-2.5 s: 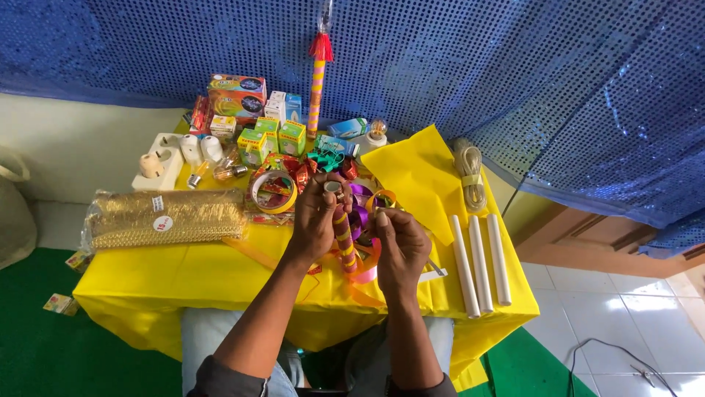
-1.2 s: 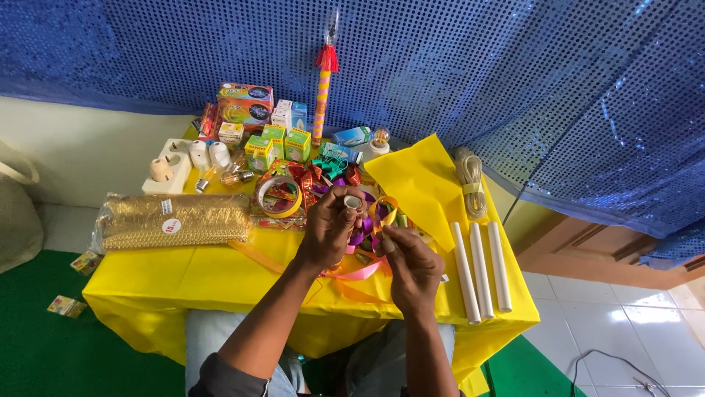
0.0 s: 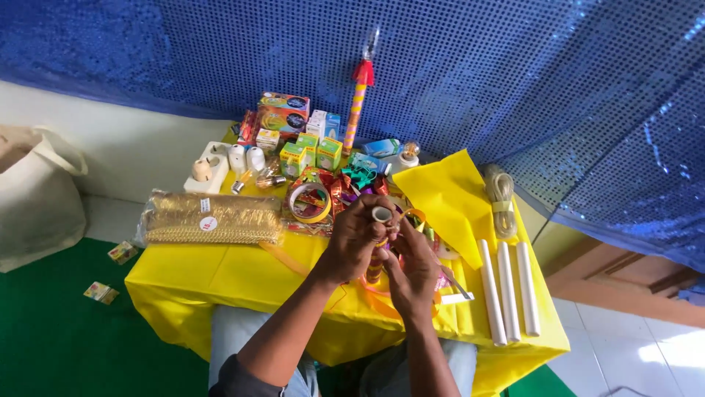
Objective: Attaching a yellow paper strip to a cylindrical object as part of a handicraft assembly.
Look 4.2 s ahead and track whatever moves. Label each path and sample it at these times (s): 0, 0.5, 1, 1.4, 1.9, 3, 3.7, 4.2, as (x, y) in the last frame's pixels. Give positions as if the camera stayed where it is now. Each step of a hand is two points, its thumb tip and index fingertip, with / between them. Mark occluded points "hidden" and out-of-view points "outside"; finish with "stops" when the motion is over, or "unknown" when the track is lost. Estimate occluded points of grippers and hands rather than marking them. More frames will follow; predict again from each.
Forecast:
yellow and pink striped tube: (378, 243) (374, 230) (373, 236) (382, 252) (369, 238) (386, 245) (387, 217) (395, 218)
left hand: (382, 229)/(392, 214) (363, 225)/(373, 202) (357, 219)/(347, 201) (390, 249)/(386, 220) (375, 229)/(365, 231) (389, 229)/(383, 206) (399, 228)/(384, 207) (406, 230)/(390, 212)
right hand: (378, 252)/(399, 217) (378, 252)/(409, 219) (377, 260)/(412, 228) (375, 266)/(406, 230) (365, 262)/(392, 229) (414, 250)/(422, 231) (416, 247)/(419, 237) (423, 239)/(421, 233)

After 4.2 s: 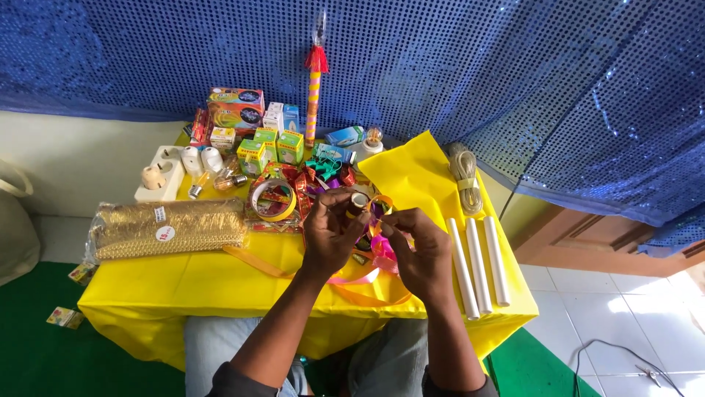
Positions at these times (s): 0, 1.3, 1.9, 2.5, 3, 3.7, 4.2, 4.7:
yellow and pink striped tube: (357, 207) (367, 211) (368, 213) (343, 213) (331, 211) (331, 212) (366, 186) (327, 190)
left hand: (369, 218)/(351, 201) (381, 224)/(362, 203) (377, 224)/(363, 204) (350, 204)/(332, 184) (310, 209)/(299, 175) (295, 203)/(299, 189) (333, 243)/(336, 226) (330, 247)/(327, 232)
right hand: (386, 226)/(383, 220) (385, 218)/(382, 196) (377, 215)/(382, 191) (339, 257)/(344, 221) (349, 232)/(344, 214) (353, 225)/(352, 209) (368, 192)/(356, 189) (340, 245)/(340, 232)

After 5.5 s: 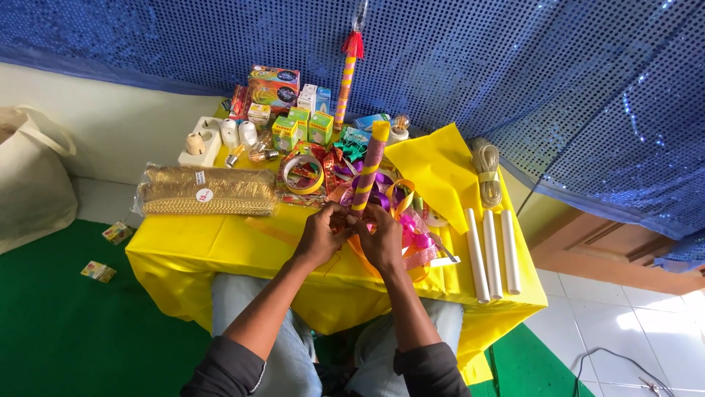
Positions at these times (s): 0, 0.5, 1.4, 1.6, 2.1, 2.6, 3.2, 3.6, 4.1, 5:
yellow and pink striped tube: (369, 171) (375, 177) (327, 176) (330, 175) (331, 175) (347, 185) (342, 186) (348, 190) (328, 174) (325, 176)
left hand: (358, 231)/(353, 216) (350, 223)/(349, 209) (336, 208)/(329, 200) (337, 210)/(331, 203) (339, 211)/(331, 202) (348, 215)/(338, 205) (341, 213)/(333, 203) (345, 215)/(335, 204) (334, 208)/(323, 200) (336, 211)/(323, 200)
right hand: (355, 220)/(357, 209) (358, 220)/(362, 212) (384, 220)/(387, 211) (394, 226)/(394, 213) (362, 241)/(360, 231) (361, 241)/(359, 231) (365, 175)/(360, 171) (351, 169)/(345, 150) (320, 179)/(310, 152) (349, 149)/(350, 133)

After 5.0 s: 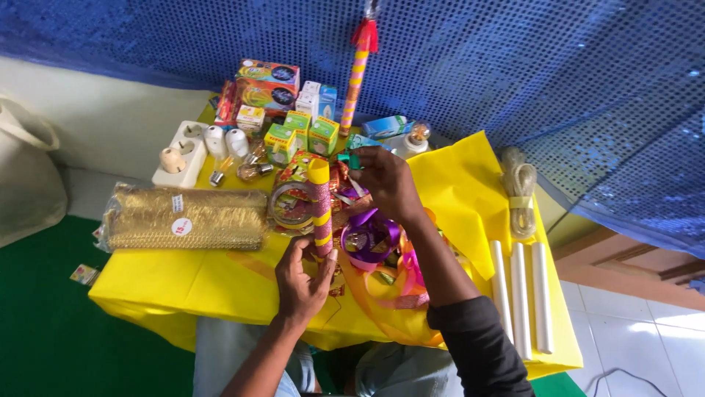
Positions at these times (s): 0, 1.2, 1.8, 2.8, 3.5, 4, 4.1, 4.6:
yellow and pink striped tube: (322, 210) (358, 239) (359, 242) (359, 234) (356, 236) (354, 236) (350, 234) (346, 228)
small green bulb socket: (350, 161) (444, 215) (402, 228) (386, 196) (381, 197) (377, 196) (372, 192) (362, 185)
orange satin ribbon: (405, 265) (405, 265) (405, 265) (405, 265) (414, 239) (420, 233) (408, 220) (404, 253)
left hand: (334, 254)/(319, 239) (349, 269)/(338, 255) (350, 269)/(338, 254) (349, 265)/(338, 251) (350, 268)/(336, 255) (346, 269)/(334, 257) (346, 267)/(333, 255) (344, 267)/(329, 253)
right hand: (353, 175)/(355, 154) (452, 218)/(443, 192) (406, 227)/(403, 207) (413, 278)/(407, 257) (442, 323)/(445, 319) (463, 159)/(446, 175) (442, 164)/(442, 161) (433, 237)/(425, 214)

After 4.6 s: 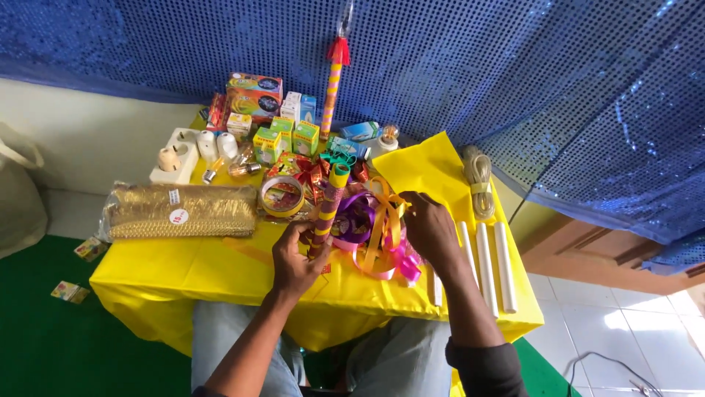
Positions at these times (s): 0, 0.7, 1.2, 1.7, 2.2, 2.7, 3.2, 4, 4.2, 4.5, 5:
yellow and pink striped tube: (329, 207) (335, 209) (310, 211) (306, 210) (276, 198) (315, 200) (296, 201) (294, 200) (293, 200) stops
small green bulb socket: (342, 169) (351, 172) (306, 171) (291, 168) (255, 169) (322, 194) (297, 195) (295, 194) (294, 195) (287, 194) (288, 196)
orange satin ribbon: (381, 226) (383, 206) (383, 206) (383, 206) (370, 223) (381, 219) (381, 219) (381, 219) (381, 219) (381, 219) (375, 236)
yellow fabric sheet: (424, 171) (424, 171) (424, 171) (424, 171) (424, 171) (424, 171) (424, 171) (427, 154) stops
left hand: (329, 241)/(316, 229) (334, 240)/(320, 228) (314, 195)/(320, 169) (301, 188)/(311, 174) (270, 186)/(276, 171) (321, 207)/(329, 195) (300, 205)/(311, 193) (301, 207)/(309, 194) stops
right hand: (405, 214)/(398, 195) (328, 220)/(332, 208) (307, 219)/(312, 204) (331, 230)/(330, 214) (360, 212)/(356, 199) (363, 169)/(358, 160) (371, 169)/(363, 164) (393, 158)/(383, 158) (382, 161)/(373, 160) (376, 171)/(369, 165) (361, 219)/(356, 202)

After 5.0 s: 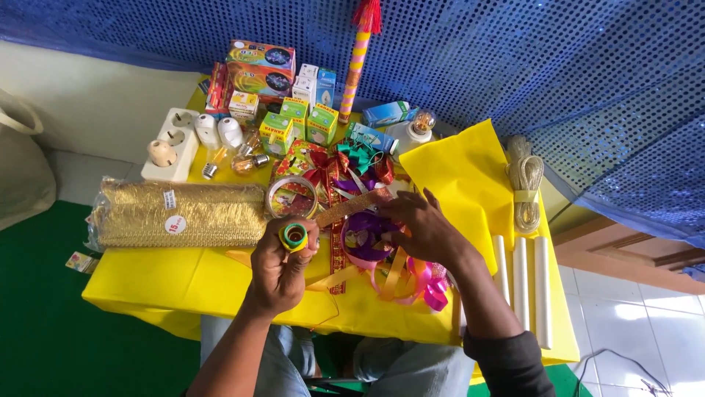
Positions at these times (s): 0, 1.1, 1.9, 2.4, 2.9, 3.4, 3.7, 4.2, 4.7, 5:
yellow and pink striped tube: (294, 240) (291, 247) (288, 248) (285, 249) (293, 249) (287, 249) (292, 246) (296, 247) (311, 249) (322, 230)
small green bulb socket: (294, 234) (291, 242) (288, 242) (282, 243) (293, 243) (285, 242) (294, 241) (297, 240) (314, 243) (327, 220)
orange satin ribbon: (397, 265) (402, 248) (402, 248) (399, 262) (398, 249) stops
clear candle-shaped light bulb: hidden hidden hidden hidden hidden hidden hidden (396, 168) (389, 187) (400, 198)
left hand: (305, 252)/(315, 230) (300, 258)/(310, 234) (303, 261)/(309, 235) (299, 262)/(305, 236) (307, 259)/(313, 235) (303, 259)/(308, 235) (308, 258)/(313, 236) (306, 258)/(314, 238) (320, 261)/(328, 235) (330, 250)/(334, 219)
right hand: (381, 235)/(376, 212) (382, 161)/(375, 161) (422, 199)/(413, 183) (388, 241)/(386, 218) (428, 201)/(424, 193) (421, 197)/(417, 186) (399, 196)/(418, 190) (403, 187)/(408, 163) (403, 209)/(408, 168) (435, 206)/(429, 178)

